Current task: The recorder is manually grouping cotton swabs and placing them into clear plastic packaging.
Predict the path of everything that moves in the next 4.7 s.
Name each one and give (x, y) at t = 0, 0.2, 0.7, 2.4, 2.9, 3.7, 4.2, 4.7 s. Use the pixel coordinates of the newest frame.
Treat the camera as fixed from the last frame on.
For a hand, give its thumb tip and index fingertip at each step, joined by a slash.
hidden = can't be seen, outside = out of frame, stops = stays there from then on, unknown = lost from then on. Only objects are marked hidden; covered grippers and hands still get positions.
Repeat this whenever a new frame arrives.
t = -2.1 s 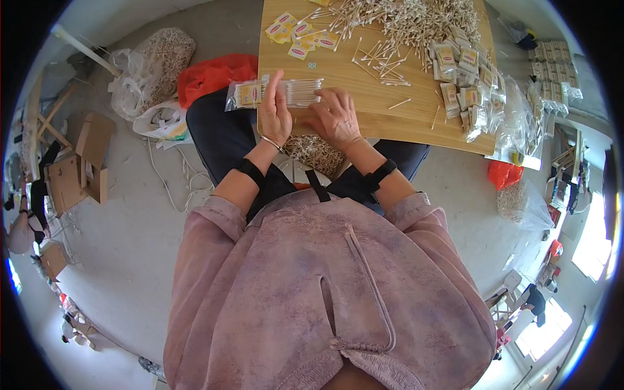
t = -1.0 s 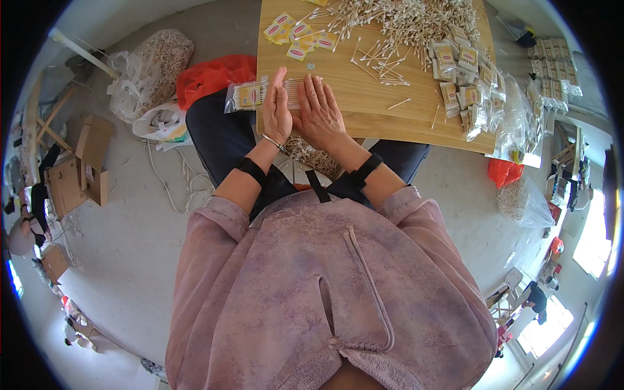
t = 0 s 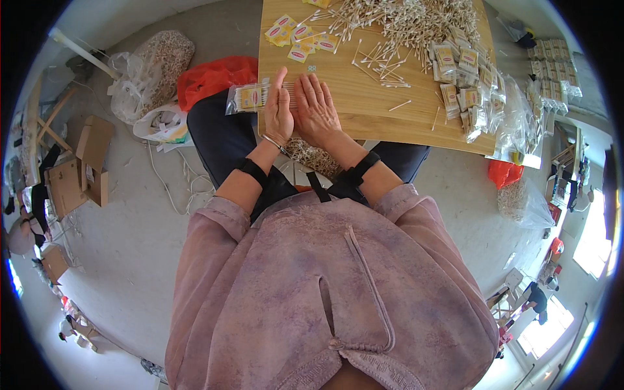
bunch of cotton swabs: (293, 95) (296, 95) (293, 96) (285, 100) (281, 98) (274, 96) (268, 96) (261, 93)
left hand: (285, 88)/(284, 71) (283, 89)/(283, 71) (281, 87)/(284, 70) (232, 86)/(225, 75) (239, 85)/(247, 79) (242, 84)/(251, 81) (241, 85)/(253, 81) (240, 84)/(245, 81)
right hand: (289, 113)/(299, 82) (294, 106)/(312, 75) unknown

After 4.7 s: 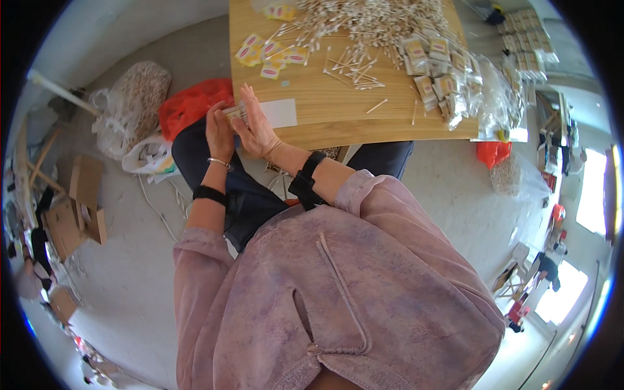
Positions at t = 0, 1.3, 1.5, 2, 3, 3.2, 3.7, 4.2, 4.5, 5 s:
left hand: (219, 108)/(223, 104) (286, 119)/(293, 98) (280, 105)/(293, 83) (291, 102)/(291, 96) (283, 114)/(274, 96) (278, 112)/(276, 98) (275, 114)/(277, 97) (275, 114)/(279, 96) (280, 113)/(281, 105) (274, 112)/(277, 96)
right hand: (242, 115)/(252, 86) (312, 109)/(311, 97) (315, 102)/(315, 93) (333, 83)/(334, 76) (310, 101)/(309, 95) (308, 105)/(308, 101) (302, 113)/(300, 100) (311, 108)/(311, 102) (303, 105)/(303, 99) (309, 118)/(309, 115)

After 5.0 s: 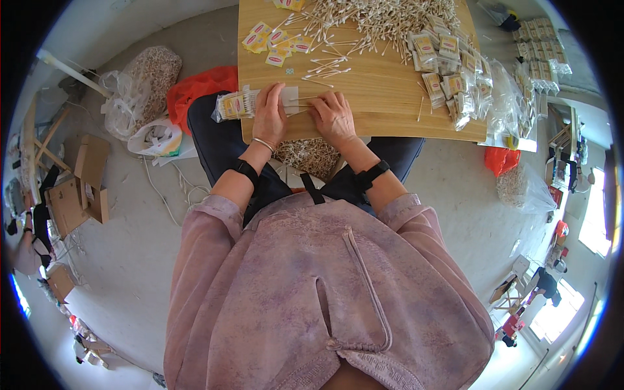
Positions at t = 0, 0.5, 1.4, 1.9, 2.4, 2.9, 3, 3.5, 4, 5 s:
bunch of cotton swabs: (302, 101) (306, 97) (308, 92) (310, 81) (300, 93) (303, 97) (305, 98) (304, 111) (306, 112) (309, 111)
left hand: (279, 100)/(282, 84) (275, 100)/(280, 84) (284, 100)/(282, 97) (290, 105)/(289, 98) (275, 102)/(275, 80) (293, 102)/(287, 101) (293, 104)/(287, 102) (300, 112)/(294, 110) (303, 114)/(292, 100) (304, 112)/(299, 97)
right hand: (313, 109)/(313, 106) (314, 138)/(315, 135) (319, 98)/(319, 95) (324, 87)/(320, 83) (296, 110)/(290, 94) (306, 123)/(313, 116) (313, 104)/(319, 100) (332, 84)/(333, 78) (317, 91)/(318, 87) (320, 115)/(317, 112)

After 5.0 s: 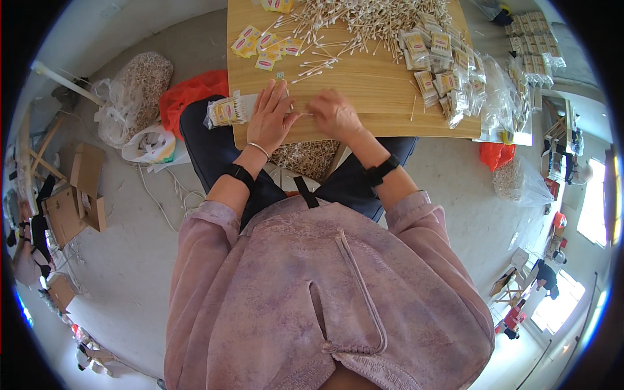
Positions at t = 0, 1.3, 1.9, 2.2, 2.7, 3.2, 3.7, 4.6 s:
bunch of cotton swabs: (302, 113) (300, 87) (294, 91) (298, 92) (302, 95) (301, 95) (303, 95) (298, 102)
left hand: (297, 114)/(292, 100) (300, 119)/(293, 102) (301, 117)/(279, 84) (300, 117)/(279, 83) (300, 116)/(280, 83) (302, 114)/(279, 80) (300, 114)/(293, 84) (309, 123)/(281, 87)
right hand: (313, 117)/(310, 114) (315, 88)/(312, 79) (306, 94)/(304, 90) (312, 88)/(310, 81) (318, 84)/(317, 80) (313, 103)/(315, 100) (328, 83)/(329, 74) (309, 91)/(308, 87)

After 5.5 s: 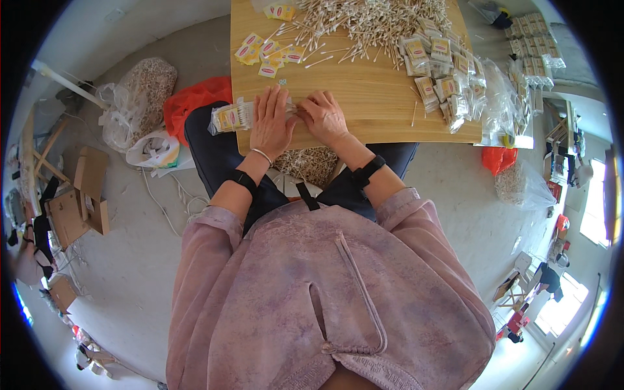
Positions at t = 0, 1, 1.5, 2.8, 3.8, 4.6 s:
left hand: (293, 115)/(286, 92) (296, 117)/(286, 104) (292, 114)/(287, 94) (281, 110)/(279, 100) (288, 119)/(286, 96) (268, 108)/(266, 92)
right hand: (302, 115)/(300, 103) (318, 68)/(318, 61) (331, 71)/(342, 69) (303, 133)/(308, 118) (309, 124)/(317, 99) (279, 135)/(290, 101)

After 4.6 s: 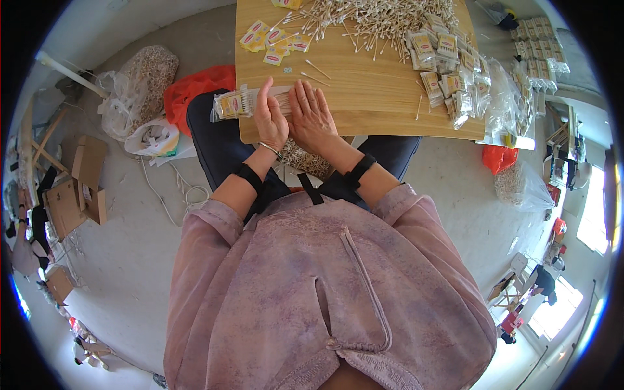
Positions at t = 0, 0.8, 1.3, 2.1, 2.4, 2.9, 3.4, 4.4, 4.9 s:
left hand: (272, 96)/(271, 80) (266, 93)/(267, 77) (269, 94)/(269, 77) (260, 94)/(266, 78) (265, 94)/(269, 77) (264, 91)/(272, 75) (260, 91)/(271, 80) (291, 101)/(287, 87) (291, 112)/(289, 97)
right hand: (282, 124)/(294, 90) (287, 111)/(297, 79) (291, 110)/(303, 82) (284, 115)/(290, 86) (285, 124)/(286, 96) (283, 129)/(283, 98) (290, 104)/(299, 76) (375, 82)/(400, 68) outside

